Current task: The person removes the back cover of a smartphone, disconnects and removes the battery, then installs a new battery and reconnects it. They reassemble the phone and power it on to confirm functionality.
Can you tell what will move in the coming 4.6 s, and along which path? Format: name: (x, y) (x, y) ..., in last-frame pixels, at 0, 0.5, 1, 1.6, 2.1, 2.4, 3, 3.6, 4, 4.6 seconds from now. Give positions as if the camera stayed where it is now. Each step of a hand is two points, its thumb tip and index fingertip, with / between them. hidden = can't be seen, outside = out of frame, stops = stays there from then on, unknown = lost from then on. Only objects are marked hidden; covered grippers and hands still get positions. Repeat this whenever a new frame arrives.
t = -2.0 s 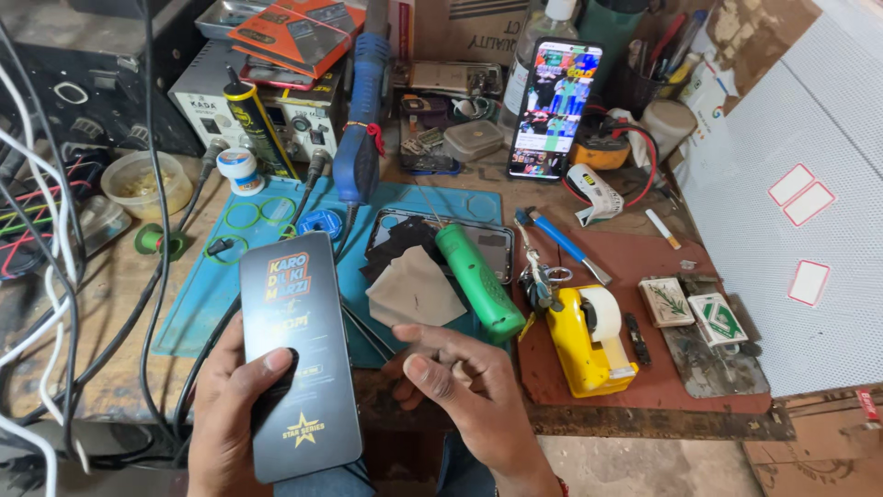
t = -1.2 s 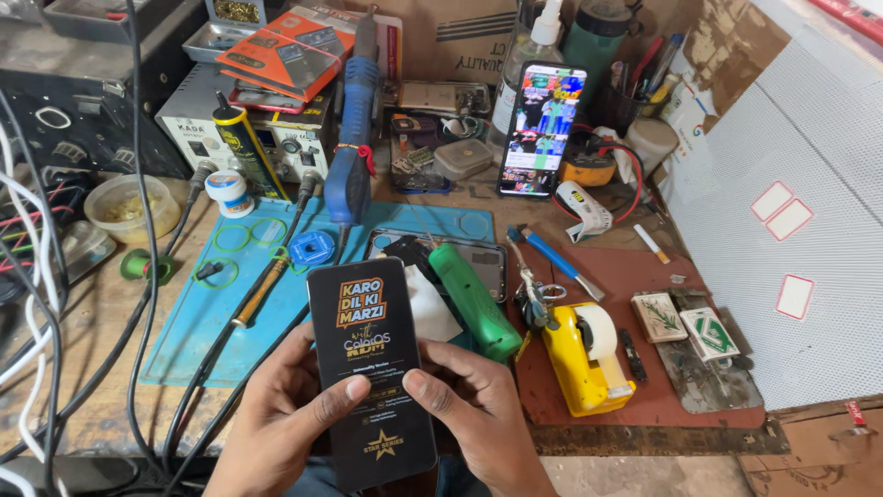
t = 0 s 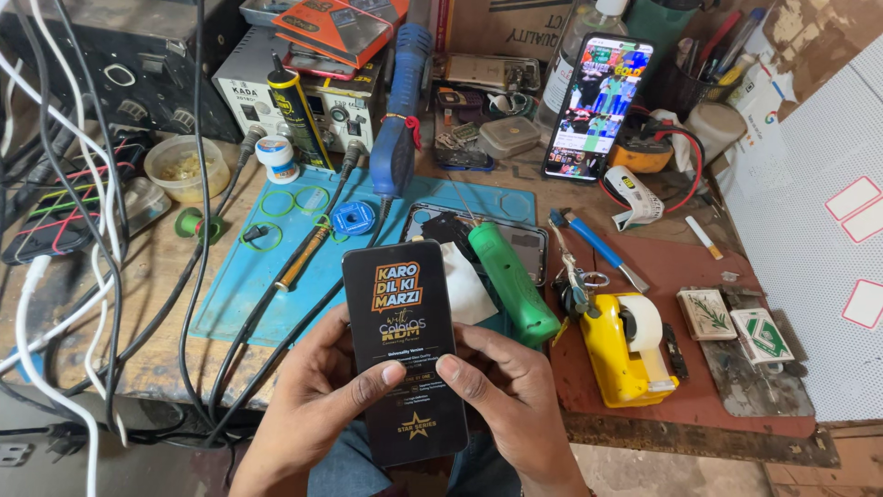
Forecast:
black smartphone with printed screen film: (406, 353) (394, 356) (391, 356) (390, 356) (364, 349) (336, 349) (374, 359) (385, 355) (368, 336) (403, 321)
left hand: (392, 372)/(391, 304) (382, 373)/(378, 307) (380, 371)/(374, 307) (379, 372)/(374, 307) (351, 356)/(348, 302) (327, 349)/(322, 298) (365, 363)/(359, 307) (377, 367)/(371, 311) (355, 343)/(350, 294) (368, 322)/(390, 281)
right hand: (448, 361)/(432, 332) (439, 367)/(424, 334) (438, 364)/(422, 332) (435, 366)/(420, 333) (447, 357)/(425, 329) (444, 358)/(426, 330) (439, 361)/(422, 333) (445, 364)/(431, 326) (450, 363)/(438, 322) (433, 418)/(442, 366)

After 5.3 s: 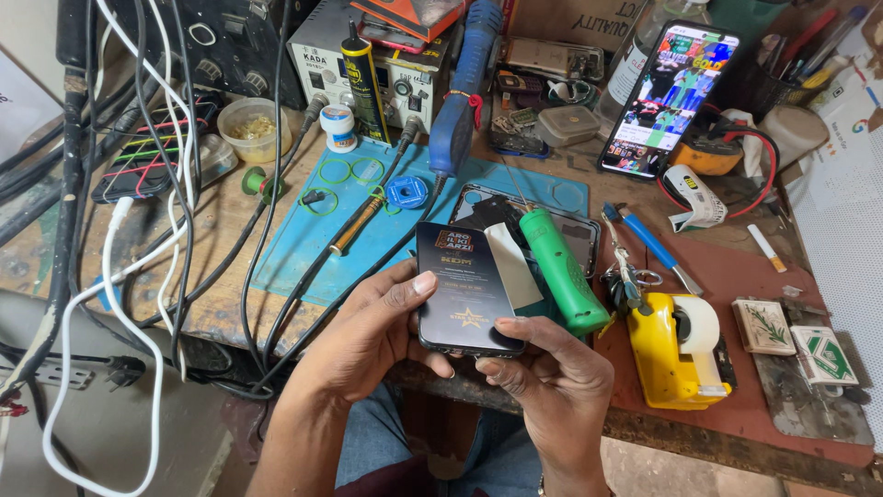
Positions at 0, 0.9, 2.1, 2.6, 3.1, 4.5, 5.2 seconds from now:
black smartphone with printed screen film: (470, 289) (420, 281) (408, 266) (412, 267) (453, 304) (470, 292) (475, 297)
left hand: (423, 273)/(458, 268) (412, 310)/(403, 251) (416, 312)/(394, 249) (421, 317)/(402, 252) (440, 361)/(438, 270) (417, 319)/(447, 262) (418, 326)/(448, 267)
right hand: (485, 367)/(504, 324) (479, 353)/(495, 288) (467, 352)/(473, 303) (469, 350)/(475, 306) (480, 341)/(474, 318) (522, 357)/(504, 288) (488, 360)/(506, 292)

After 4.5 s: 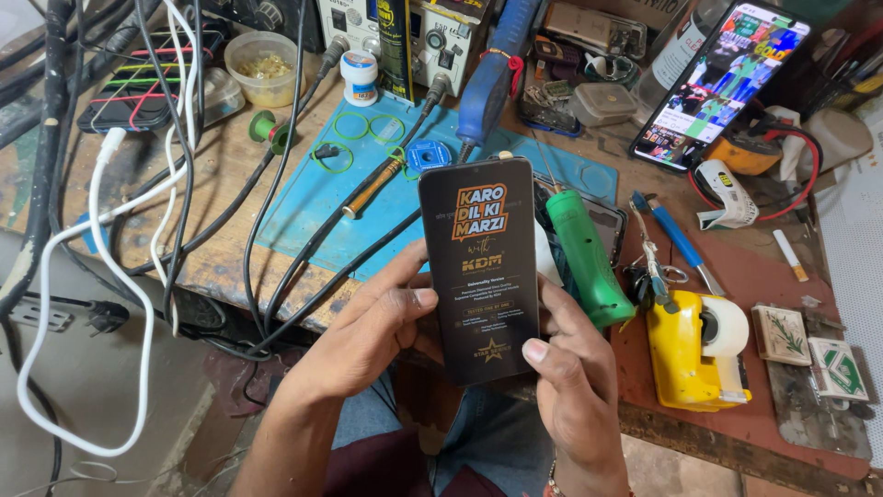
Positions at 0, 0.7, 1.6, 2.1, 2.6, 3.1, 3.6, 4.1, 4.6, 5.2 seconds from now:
black smartphone with printed screen film: (481, 271) (486, 276) (492, 285) stops
left hand: (426, 293)/(460, 236) (425, 300)/(460, 242) (426, 301)/(459, 249) (428, 305)/(461, 251) stops
right hand: (531, 343)/(516, 269) (494, 342)/(517, 274) (542, 332)/(524, 281) (521, 335)/(516, 285) (499, 317)/(501, 288) (546, 303)/(518, 291) (519, 332)/(510, 287) (468, 361)/(501, 276) (552, 309)/(511, 291) (528, 325)/(508, 284)

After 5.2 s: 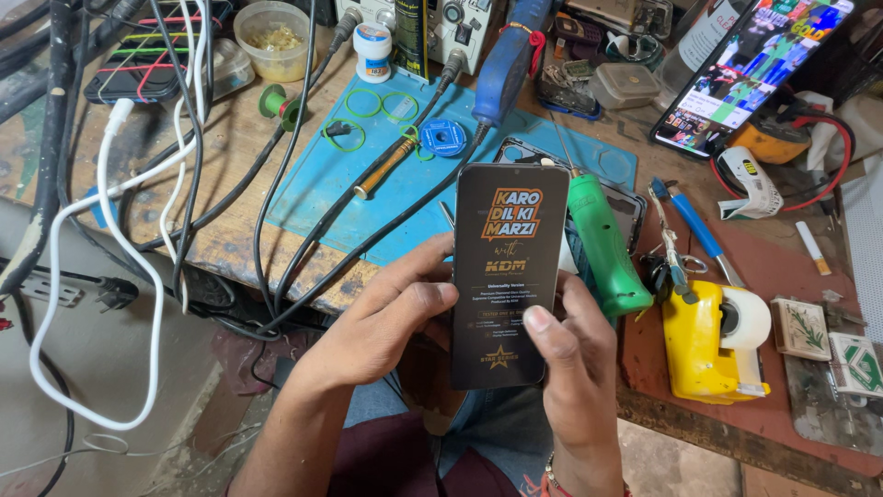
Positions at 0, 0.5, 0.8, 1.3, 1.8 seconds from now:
right hand: (539, 312)/(519, 270) (483, 330)/(525, 257) (496, 341)/(523, 254) (552, 338)/(529, 263) (552, 340)/(531, 265)

